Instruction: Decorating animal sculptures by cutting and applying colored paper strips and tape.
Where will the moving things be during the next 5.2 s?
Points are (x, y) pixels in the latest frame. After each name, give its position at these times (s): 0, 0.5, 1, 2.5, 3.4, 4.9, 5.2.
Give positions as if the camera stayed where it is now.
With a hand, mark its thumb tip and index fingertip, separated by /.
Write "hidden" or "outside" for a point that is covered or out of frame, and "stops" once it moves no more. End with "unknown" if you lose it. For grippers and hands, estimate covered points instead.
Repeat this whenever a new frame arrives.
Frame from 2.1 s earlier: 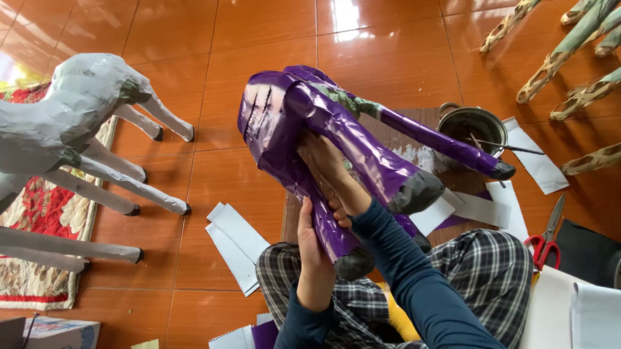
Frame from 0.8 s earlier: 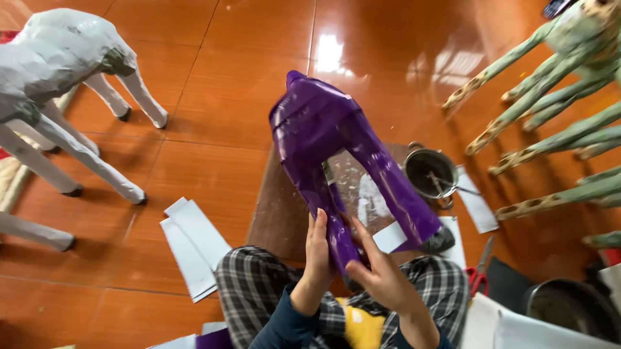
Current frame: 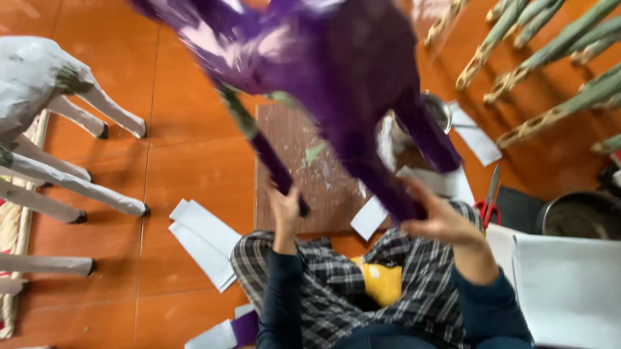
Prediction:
purple paper horse sculpture: (335, 73) (327, 97) (326, 96) (345, 104) stops
red-handled scissors: (489, 204) (489, 204) (489, 204) (514, 192) (416, 245) (369, 239) (368, 237)
white-backed folded paper strip: (370, 217) (370, 217) (370, 217) (378, 203) (367, 202) stops
left hand: (302, 187)/(271, 173) (297, 203)/(285, 200) (292, 194)/(278, 187) (355, 218)/(355, 211) (339, 208)/(338, 205) (341, 204)/(335, 197) (344, 209)/(338, 200)
right hand: (401, 230)/(388, 179) (359, 171)/(364, 167) (363, 181)/(374, 162) (493, 204)/(510, 192) (416, 259)/(401, 239) (360, 240)/(365, 246) (362, 234)/(366, 247)

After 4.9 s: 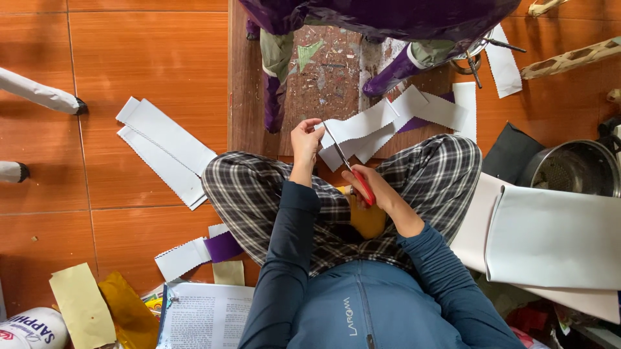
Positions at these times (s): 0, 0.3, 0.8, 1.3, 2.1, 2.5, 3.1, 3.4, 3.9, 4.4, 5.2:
red-handled scissors: (352, 173) (352, 170) (499, 159) (487, 143) stops
white-backed folded paper strip: (357, 124) (358, 127) (359, 135) (358, 141) stops
small purple-and-white paper piece: hidden hidden hidden hidden (319, 140) (321, 130) (321, 129) (323, 130) (331, 137) stops
thin wooden glue stick: (473, 68) (473, 68) (473, 68) (473, 68) (424, 94) (366, 173) (346, 165) (348, 162) (346, 155) (350, 154) (352, 140)
left hand: (324, 129)/(319, 120) (328, 134)/(321, 124) (325, 128)/(323, 126) (321, 138)/(322, 134) (312, 134)/(311, 127) (316, 130)/(314, 118) (314, 128)/(313, 118) (317, 130)/(316, 119) (328, 143)/(326, 122) stops
right hand: (343, 173)/(348, 180) (346, 167)/(349, 180) (483, 155)/(502, 152) (484, 87)/(482, 84) (421, 107)/(416, 101) (378, 188)/(375, 185) (381, 195)/(371, 184) (379, 191)/(369, 177) (376, 184)/(364, 170) (377, 182)/(366, 169) (379, 173)/(365, 158)

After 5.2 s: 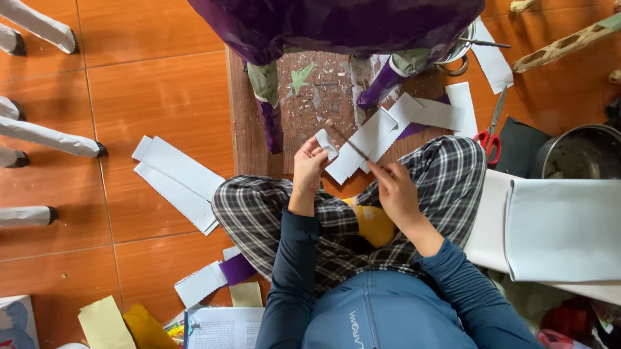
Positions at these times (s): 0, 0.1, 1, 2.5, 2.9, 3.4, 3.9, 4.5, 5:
purple paper horse sculpture: (335, 24) (335, 24) (335, 24) (335, 24) (297, 36) (306, 4) (306, 9) (295, 12) (293, 21)
small purple-and-white paper piece: (327, 144) (326, 146) (318, 140) (312, 187) outside outside outside hidden hidden
thin wooden glue stick: (350, 144) (343, 154) hidden hidden hidden hidden hidden hidden hidden
left hand: (329, 153)/(321, 132) (327, 152)/(320, 131) (317, 145)/(311, 131) (313, 178)/(317, 148) (94, 6)/outside unknown
right hand: (383, 174)/(367, 161) (380, 184)/(362, 172) (399, 192)/(388, 174) (315, 185)/(313, 185) outside outside outside unknown

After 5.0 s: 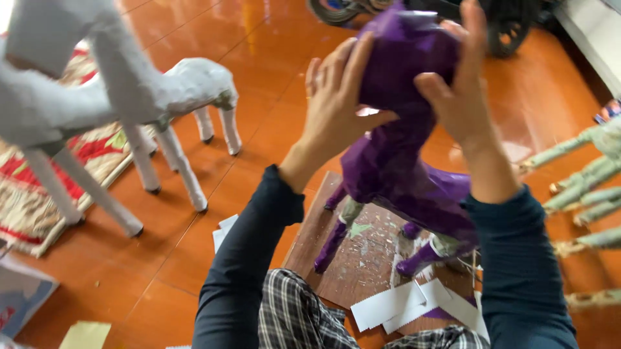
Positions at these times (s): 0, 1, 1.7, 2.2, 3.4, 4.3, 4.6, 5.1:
purple paper horse sculpture: (403, 184) (415, 179) (411, 178) (415, 186) (325, 113) (289, 44) (278, 35) (262, 47)
left hand: (394, 120)/(367, 41) (389, 94)/(371, 25) (338, 226)/(328, 198) (359, 213)/(361, 191) (334, 118)/(326, 116) (303, 64)/(294, 56) (281, 52)/(272, 45) (264, 91)/(253, 93)
right hand: (418, 76)/(445, 24) (390, 97)/(467, 52) (400, 319)/(398, 309) (388, 308)/(389, 301) (343, 280)/(342, 268) (341, 264)/(344, 250) (343, 270)/(345, 255) (339, 273)/(342, 257)

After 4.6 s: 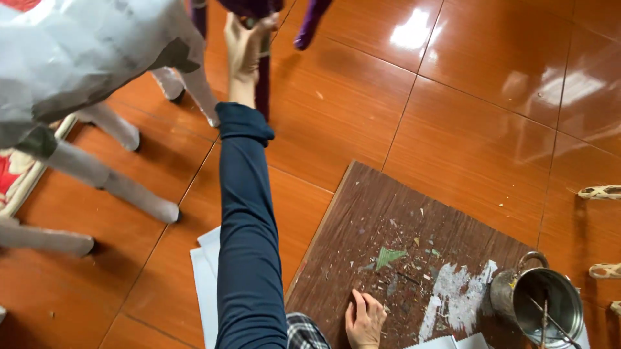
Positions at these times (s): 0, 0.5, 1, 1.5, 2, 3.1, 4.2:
purple paper horse sculpture: (257, 12) (236, 26) (211, 25) (231, 58) stops
green-papered woven bamboo horse: hidden hidden hidden hidden outside outside (465, 268)
left hand: (275, 19)/outside (256, 59)/(241, 62) (245, 70)/(210, 52) (365, 268)/(361, 253) (353, 289)/(347, 270) (358, 327)/(356, 294) (321, 310)/(326, 289)
right hand: (350, 305)/(355, 289) (345, 302)/(350, 285) (344, 302)/(349, 285) (338, 287)/(345, 274) (364, 284)/(363, 268) outside outside

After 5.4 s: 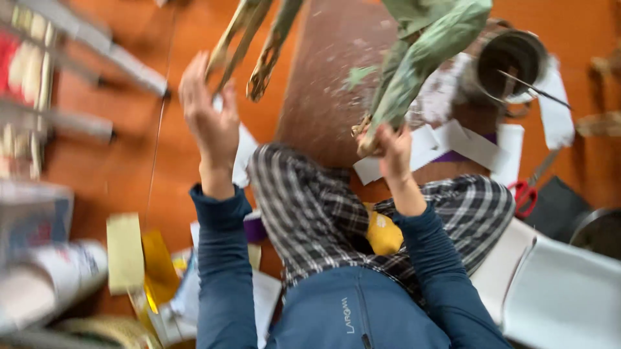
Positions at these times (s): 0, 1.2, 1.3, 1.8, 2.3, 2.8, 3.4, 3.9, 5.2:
green-papered woven bamboo horse: (417, 39) (349, 18) stops
long white paper strip: (241, 150) (214, 135) (214, 138) (298, 199) (321, 219) (464, 245) (470, 312) (427, 301) (427, 301)
black paper sheet: (558, 208) (558, 208) (558, 208) (558, 208) (558, 208) (558, 208) (558, 208) (558, 217) (584, 193)
left hand: (229, 87)/(207, 55) (235, 164)/(233, 163) (237, 167)/(238, 166) (305, 251)/(299, 249) (300, 214)/(301, 209) (379, 293)/(395, 279) (396, 266)/(409, 256) (354, 194)/(358, 190) (363, 197)/(362, 189)
right hand: (380, 128)/(382, 112) (377, 180)/(371, 177) (376, 182)/(369, 179) (308, 204)/(304, 184) (324, 220)/(320, 207) (557, 236)/(553, 242) outside (543, 239)/(540, 238) (555, 213)/(561, 212)

